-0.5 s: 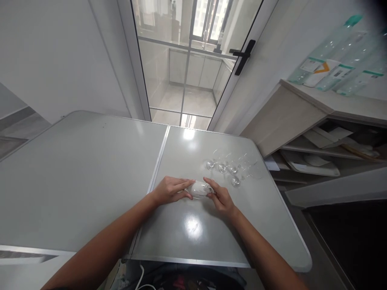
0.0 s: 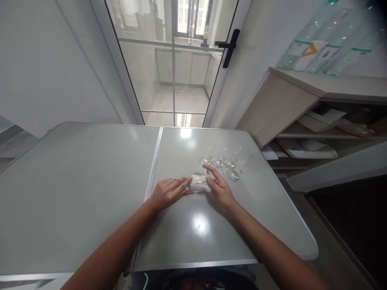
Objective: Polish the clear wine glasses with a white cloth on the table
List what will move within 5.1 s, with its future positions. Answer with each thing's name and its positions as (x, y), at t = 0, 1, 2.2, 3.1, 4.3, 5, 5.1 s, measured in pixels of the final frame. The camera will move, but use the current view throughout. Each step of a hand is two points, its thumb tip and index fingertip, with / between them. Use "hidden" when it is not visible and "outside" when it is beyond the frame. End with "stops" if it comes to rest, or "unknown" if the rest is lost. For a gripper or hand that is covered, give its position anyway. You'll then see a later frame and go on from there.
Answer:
clear wine glass: (198, 184) (195, 188) (195, 192) (193, 182) stops
white cloth: (201, 183) (202, 186) (193, 180) (210, 181) (197, 173) (200, 172) (202, 173)
left hand: (188, 190)/(193, 180) (192, 196)/(193, 181) (191, 200)/(186, 190) (188, 187)/(180, 190) (190, 190)/(180, 193) (188, 185)/(176, 193) (187, 183)/(175, 192)
right hand: (207, 179)/(203, 166) (206, 190)/(203, 170) (207, 184)/(198, 179) (211, 192)/(205, 183) (208, 193)/(201, 177) (202, 203)/(206, 173) (200, 208)/(203, 177)

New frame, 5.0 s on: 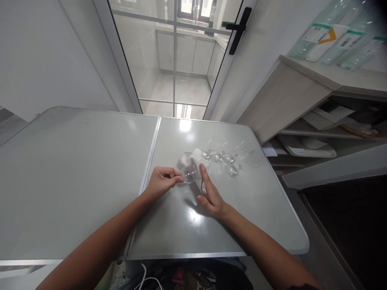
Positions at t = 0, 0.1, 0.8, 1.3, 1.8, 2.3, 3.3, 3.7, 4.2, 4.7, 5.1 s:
clear wine glass: (188, 174) (188, 173) (197, 187) (185, 173) (185, 171) (189, 179) (181, 172) (177, 173) (181, 183) (184, 182) (188, 181)
white cloth: (197, 165) (199, 167) (193, 177) (197, 172) (193, 192) (179, 206) (197, 189) (191, 181) (199, 180) (199, 184) (189, 200)
left hand: (185, 178)/(171, 186) (184, 176)/(171, 185) (191, 193)/(179, 193) (186, 173)/(181, 158) (188, 179)/(183, 157) (191, 191)/(190, 167) (181, 181)/(181, 160) (183, 184)/(176, 162) (186, 188)/(185, 171) (186, 188)/(186, 170) (189, 189)/(189, 168)
right hand: (199, 198)/(204, 167) (196, 202)/(201, 171) (205, 174)/(190, 175) (199, 181)/(198, 165) (201, 178)/(197, 166) (187, 191)/(193, 181) (203, 176)/(199, 176) (200, 173)/(193, 169) (196, 176)/(196, 176) (197, 177)/(198, 180) (191, 189)/(186, 184)

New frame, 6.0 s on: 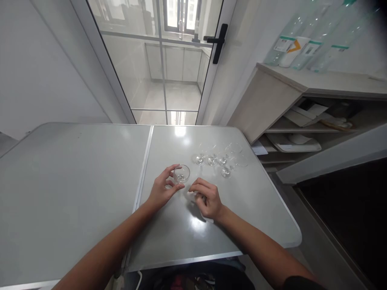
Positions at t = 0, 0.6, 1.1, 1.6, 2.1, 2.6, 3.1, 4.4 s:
clear wine glass: (181, 175) (194, 175) (197, 173) (207, 167) stops
white cloth: (197, 197) (210, 228) (209, 226) (211, 227) (210, 225) (198, 219) (200, 218) (210, 222)
left hand: (183, 185)/(179, 166) (183, 188)/(185, 172) (194, 187)/(198, 180) (205, 185)/(211, 176) (199, 185)/(203, 180) (187, 191)/(175, 201) (187, 191)/(175, 200) (200, 186)/(208, 180)
right hand: (197, 196)/(189, 194) (196, 234)/(198, 234) (195, 232)/(195, 231) (196, 234)/(197, 231) (193, 229)/(194, 229) (181, 222)/(186, 217) (185, 221)/(192, 215) (199, 238)/(203, 220)

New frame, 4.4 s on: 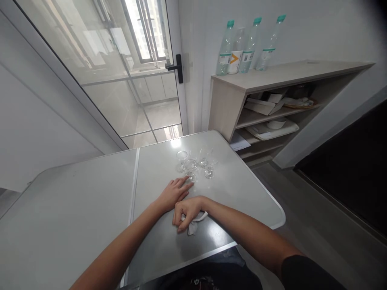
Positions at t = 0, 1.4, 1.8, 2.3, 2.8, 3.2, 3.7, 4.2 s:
white cloth: (194, 223) (194, 223) (194, 224) (194, 224) (193, 225) (193, 224) (193, 229) (190, 232)
bunch of clear wine glasses: (197, 164) (197, 164) (197, 164) (197, 164) (199, 169) (195, 169) (175, 178) (133, 186)
left hand: (186, 193)/(193, 185) (197, 160)/(200, 154) (198, 161)/(209, 156) (199, 163)/(210, 159) (196, 162)/(207, 166) (189, 161)/(200, 166) (165, 170)/(174, 174) (115, 189)/(126, 189)
right hand: (184, 240)/(189, 224) (181, 237)/(187, 221) (179, 235)/(187, 222) (179, 236)/(186, 221) (178, 236)/(186, 220) (177, 234)/(187, 222) stops

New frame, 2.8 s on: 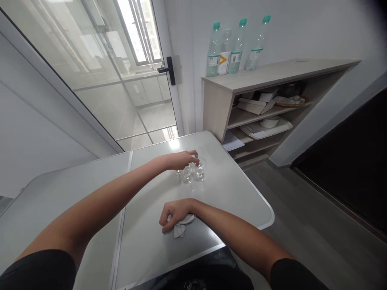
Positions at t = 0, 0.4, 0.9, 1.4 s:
white cloth: (181, 226) (181, 226) (181, 231) (178, 234)
bunch of clear wine glasses: (191, 170) (186, 171) (163, 180) (117, 193)
left hand: (185, 164)/(197, 168) (179, 163)/(189, 168) (154, 172)/(163, 176) (103, 193)/(114, 193)

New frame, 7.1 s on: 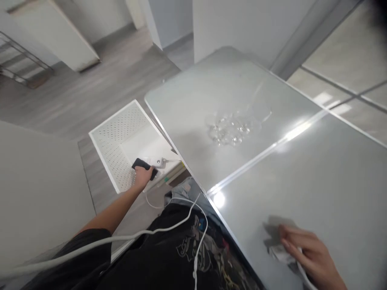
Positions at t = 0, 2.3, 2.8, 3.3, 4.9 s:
white cloth: (284, 256) (296, 263) (290, 259) (290, 259) (347, 246)
black smartphone: (145, 168) hidden (154, 174) hidden hidden
right hand: (282, 242)/(293, 260) (283, 241)/(294, 261) (281, 238)/(294, 257) (281, 237)/(293, 256) outside/(383, 242)

